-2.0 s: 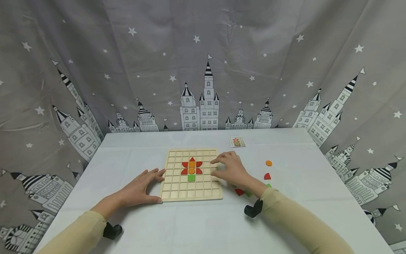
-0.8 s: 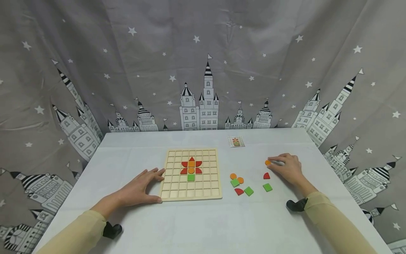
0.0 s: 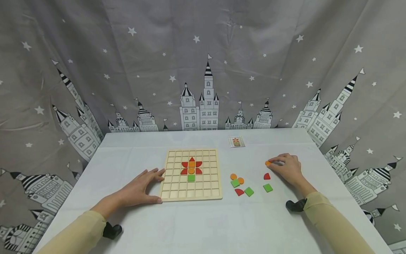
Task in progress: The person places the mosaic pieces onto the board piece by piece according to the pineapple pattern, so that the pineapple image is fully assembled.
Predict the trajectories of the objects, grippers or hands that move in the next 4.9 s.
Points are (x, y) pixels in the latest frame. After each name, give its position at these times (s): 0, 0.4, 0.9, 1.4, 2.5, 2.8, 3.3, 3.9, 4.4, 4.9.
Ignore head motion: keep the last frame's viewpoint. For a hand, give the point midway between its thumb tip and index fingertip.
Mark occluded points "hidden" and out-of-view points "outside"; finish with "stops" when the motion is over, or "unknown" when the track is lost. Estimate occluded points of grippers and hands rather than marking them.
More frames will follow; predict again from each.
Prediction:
orange round mosaic piece: (268, 163) (268, 163) (252, 163) (223, 167) (199, 177) stops
right hand: (261, 163) (261, 164) (245, 162) (216, 168) (191, 177) (191, 177) (205, 166) (229, 170) (233, 181) (233, 181)

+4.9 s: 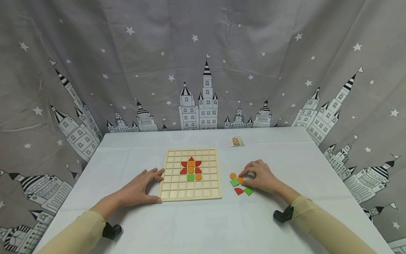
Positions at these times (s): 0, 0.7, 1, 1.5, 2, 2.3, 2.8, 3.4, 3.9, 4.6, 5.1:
orange round mosaic piece: (240, 180) (240, 180) (241, 180) (241, 180) (232, 172) (212, 170) (190, 175) (184, 177) stops
right hand: (232, 180) (233, 180) (234, 180) (234, 180) (225, 173) (206, 170) (183, 175) (176, 177) (177, 177) (215, 165) (226, 175)

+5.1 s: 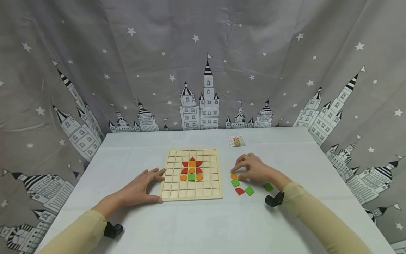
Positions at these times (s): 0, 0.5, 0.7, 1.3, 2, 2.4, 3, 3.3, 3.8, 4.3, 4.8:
orange round mosaic piece: (234, 176) (234, 176) (234, 176) (233, 176) (232, 176) (223, 174) (198, 183) (192, 185) stops
right hand: (227, 175) (226, 176) (226, 176) (226, 176) (224, 176) (215, 175) (192, 183) (185, 185) (184, 185) (201, 171) (241, 167)

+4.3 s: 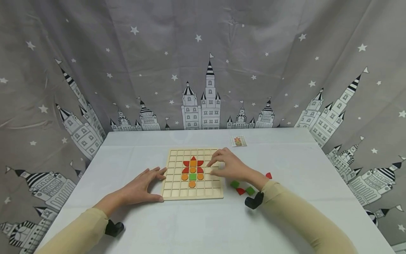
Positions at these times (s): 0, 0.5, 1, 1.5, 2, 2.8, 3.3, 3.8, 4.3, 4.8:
green square mosaic piece: (269, 187) (269, 187) (269, 187) (269, 187) (269, 188) (267, 186) (266, 183) (239, 176) (207, 183) (201, 184)
right hand: (202, 170) (242, 167) (261, 186) (262, 186) (262, 186) (262, 187) (260, 184) (233, 177) (202, 183) (195, 184)

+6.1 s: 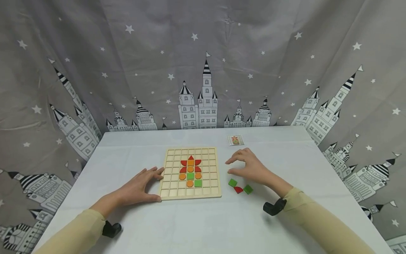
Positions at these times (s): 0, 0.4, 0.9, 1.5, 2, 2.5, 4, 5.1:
green square mosaic piece: (248, 189) (248, 189) (248, 190) (248, 190) (248, 191) (247, 191) (182, 183) (182, 184)
right hand: (220, 168) (237, 184) (242, 189) (243, 190) (243, 190) (242, 190) (178, 183) (178, 183)

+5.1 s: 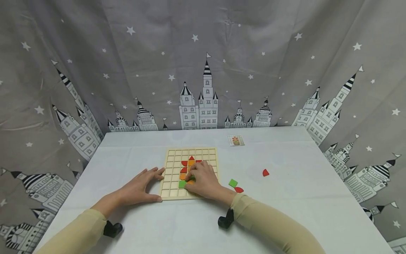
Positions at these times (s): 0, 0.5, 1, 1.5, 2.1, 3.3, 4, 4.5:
right hand: (178, 183) (189, 176) (216, 171) (227, 175) (241, 174) (258, 172) (257, 175) (254, 175)

